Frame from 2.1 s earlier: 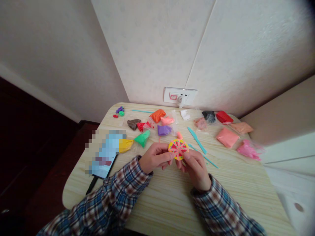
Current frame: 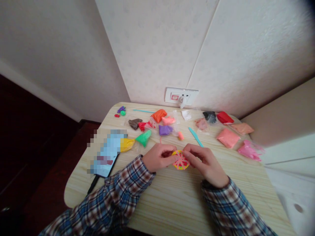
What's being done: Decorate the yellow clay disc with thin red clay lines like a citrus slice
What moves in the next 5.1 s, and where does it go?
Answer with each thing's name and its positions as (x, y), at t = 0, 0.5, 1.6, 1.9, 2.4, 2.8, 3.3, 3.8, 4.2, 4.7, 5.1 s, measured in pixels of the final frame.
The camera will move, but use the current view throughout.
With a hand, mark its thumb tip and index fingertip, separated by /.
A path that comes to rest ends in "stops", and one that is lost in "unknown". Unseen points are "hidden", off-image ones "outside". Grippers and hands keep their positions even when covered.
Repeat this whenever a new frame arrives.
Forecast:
yellow clay disc with red and pink citrus pattern: (181, 160) (179, 158) (171, 161) stops
clear bag of purple clay: (166, 130) (166, 130) (167, 128) (169, 132) (173, 134) (174, 135) (174, 135) (175, 136) (167, 132) (163, 131) (163, 131)
left hand: (182, 158)/(172, 163) (166, 138)/(167, 143) (169, 134)/(170, 124) (170, 135)/(172, 129) (171, 135)/(175, 133) (173, 137)/(177, 135) (173, 137)/(176, 135) (173, 138)/(177, 135) (166, 134)/(169, 129) (162, 135)/(165, 127) (161, 135)/(166, 125)
right hand: (182, 152)/(186, 164) (181, 151)/(184, 160) (182, 133)/(181, 134) (181, 136)/(180, 136) (179, 138)/(178, 140) (180, 140)/(180, 142) (182, 139)/(180, 142) (181, 138)/(181, 143) (190, 135)/(188, 138) (187, 142)/(185, 144) (182, 158)/(183, 159)

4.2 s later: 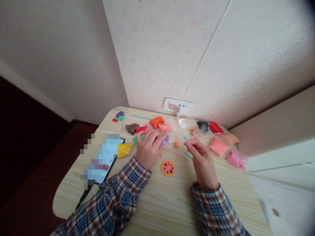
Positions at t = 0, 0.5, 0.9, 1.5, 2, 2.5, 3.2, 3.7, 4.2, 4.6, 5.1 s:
clear bag of purple clay: (165, 140) (161, 139) (161, 138) (161, 138) (161, 139) (161, 140) (162, 140) (162, 140) (166, 144) (167, 146) (166, 146)
left hand: (164, 142)/(166, 137) (159, 142)/(163, 134) (159, 142)/(164, 132) (160, 143)/(165, 134) (159, 143)/(165, 134) (159, 143)/(165, 135) (160, 143)/(165, 135) (161, 143)/(165, 136) (168, 147)/(169, 141) (172, 149)/(169, 144) (173, 151)/(172, 141)
right hand: (186, 144)/(184, 147) (183, 150)/(182, 152) (178, 165)/(178, 167) (174, 168)/(172, 166) (182, 177)/(171, 167) (186, 178)/(173, 166) (190, 172)/(179, 160) (170, 177)/(171, 158) (181, 162)/(181, 154) (181, 152)/(179, 150) (180, 155)/(179, 150)

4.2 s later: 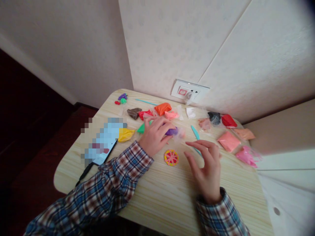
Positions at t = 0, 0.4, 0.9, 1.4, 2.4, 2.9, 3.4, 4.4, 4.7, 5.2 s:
clear bag of purple clay: (172, 132) (172, 133) (172, 134) (173, 138) (171, 141) (172, 138) (171, 135) stops
left hand: (173, 135)/(175, 130) (177, 138)/(175, 132) (179, 140)/(179, 129) (175, 141)/(176, 139) (178, 144)/(179, 143) (179, 144)/(177, 141) (176, 140)/(174, 136) stops
right hand: (186, 152)/(187, 144) (188, 141)/(186, 139) (187, 144)/(186, 139) (183, 144)/(183, 140) (185, 145)/(184, 145) (195, 143)/(193, 144) (213, 142)/(204, 141) (208, 144)/(201, 144) (208, 143)/(200, 142) (203, 144)/(197, 145)

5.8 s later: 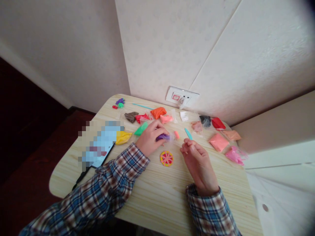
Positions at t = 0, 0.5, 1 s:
clear bag of purple clay: (163, 136) (162, 131) (157, 126)
left hand: (166, 139)/(169, 136) (162, 135)/(167, 129) (160, 134)/(167, 122)
right hand: (191, 145)/(188, 150) (181, 150)/(178, 156) (168, 159)/(165, 159)

